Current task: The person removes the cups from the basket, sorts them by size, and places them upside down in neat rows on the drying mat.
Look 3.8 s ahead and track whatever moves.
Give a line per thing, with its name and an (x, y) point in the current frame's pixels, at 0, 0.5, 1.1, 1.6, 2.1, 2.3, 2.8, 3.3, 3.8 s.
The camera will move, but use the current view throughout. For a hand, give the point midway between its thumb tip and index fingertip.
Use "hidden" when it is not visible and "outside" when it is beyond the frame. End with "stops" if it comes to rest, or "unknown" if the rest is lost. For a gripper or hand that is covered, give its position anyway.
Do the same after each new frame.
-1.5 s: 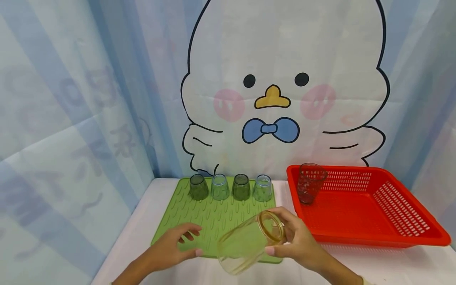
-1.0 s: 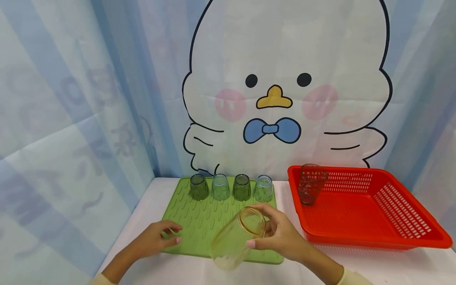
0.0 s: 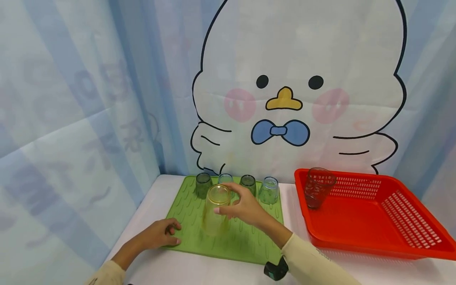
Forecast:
tall yellow glass: (217, 211) (205, 203) (200, 206) stops
right hand: (218, 196) (206, 190) (201, 192) (200, 192) (215, 194) (230, 197) (290, 175) (322, 170) (325, 176)

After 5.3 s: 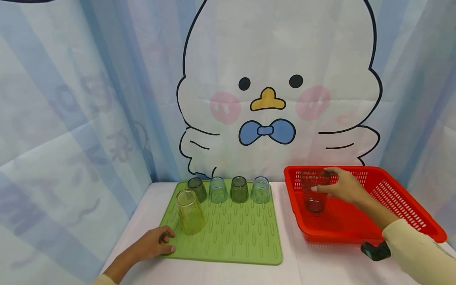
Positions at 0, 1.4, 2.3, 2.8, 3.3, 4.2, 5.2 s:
tall smoky gray glass: (316, 190) (300, 210) (256, 245) (254, 249) (251, 253) (250, 235) (257, 233)
left hand: (178, 242) (219, 237) (252, 237) (255, 240) (253, 240) (248, 226) (232, 226)
right hand: (318, 178) (307, 200) (266, 235) (261, 238) (261, 241) (251, 255) (275, 232)

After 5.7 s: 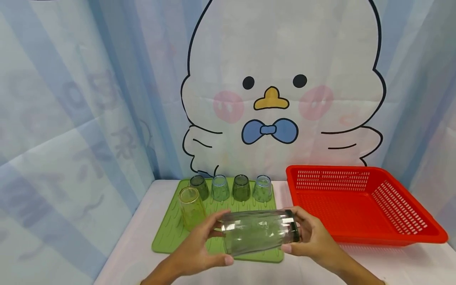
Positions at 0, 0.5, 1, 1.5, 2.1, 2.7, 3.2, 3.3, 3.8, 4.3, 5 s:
tall smoky gray glass: (259, 232) (255, 233) (254, 232) (255, 231) (252, 225) (242, 216) (234, 208) (232, 207) (228, 203) (225, 204) (224, 205)
left hand: (235, 230) (233, 234) (224, 236) (200, 245) (183, 233) (181, 235) stops
right hand: (280, 228) (277, 225) (273, 223) (272, 219) (263, 211) (249, 202) (236, 195) (233, 194) (228, 191) stops

